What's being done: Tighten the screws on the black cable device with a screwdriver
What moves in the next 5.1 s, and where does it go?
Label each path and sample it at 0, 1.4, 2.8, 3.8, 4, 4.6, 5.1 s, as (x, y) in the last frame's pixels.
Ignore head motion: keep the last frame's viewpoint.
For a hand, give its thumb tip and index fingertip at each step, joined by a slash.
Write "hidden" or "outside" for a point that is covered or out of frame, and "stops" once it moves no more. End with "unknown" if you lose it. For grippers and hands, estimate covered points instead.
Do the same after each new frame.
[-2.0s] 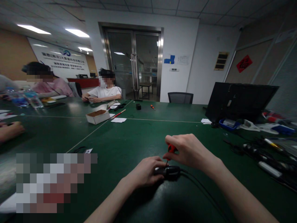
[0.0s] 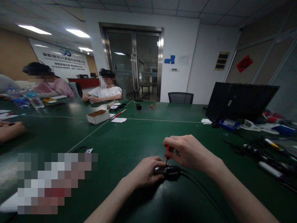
right hand: (167, 154)/(167, 150) (163, 141)/(166, 144) (165, 144)/(167, 143) (164, 145)/(166, 145) (161, 152)/(167, 147) (161, 151)/(164, 153) (165, 151)/(167, 146)

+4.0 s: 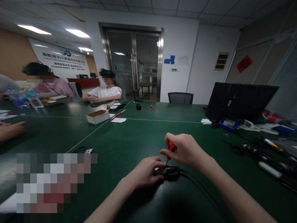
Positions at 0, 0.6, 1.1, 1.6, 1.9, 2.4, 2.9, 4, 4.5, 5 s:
left hand: (161, 179)/(170, 171) (161, 179)/(170, 170) (161, 179)/(171, 168) (162, 178)/(168, 171) (161, 179)/(171, 170) (162, 179)/(169, 170) (164, 174)/(168, 168) (164, 172)/(165, 168) stops
right hand: (161, 152)/(167, 147) (161, 151)/(164, 153) (165, 151)/(167, 146) (159, 155)/(166, 156) (161, 150)/(168, 147) (165, 158)/(166, 155) (160, 150)/(166, 147) (166, 152)/(164, 147) (166, 151)/(163, 145) (165, 150)/(165, 144)

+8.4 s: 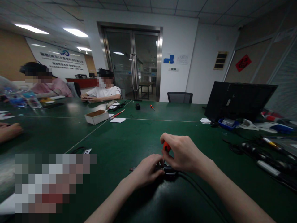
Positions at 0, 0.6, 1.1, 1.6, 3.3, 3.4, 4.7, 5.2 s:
orange-handled screwdriver: (166, 151) (166, 151) (166, 151) (167, 151) (167, 151) (169, 150) (173, 199) (169, 146)
right hand: (164, 152)/(162, 147) (163, 153)/(165, 149) (160, 153)/(165, 148) (161, 152)/(165, 147) (163, 152)/(164, 148) (166, 150)/(166, 147) (182, 189)/(179, 182) (166, 146)/(167, 141)

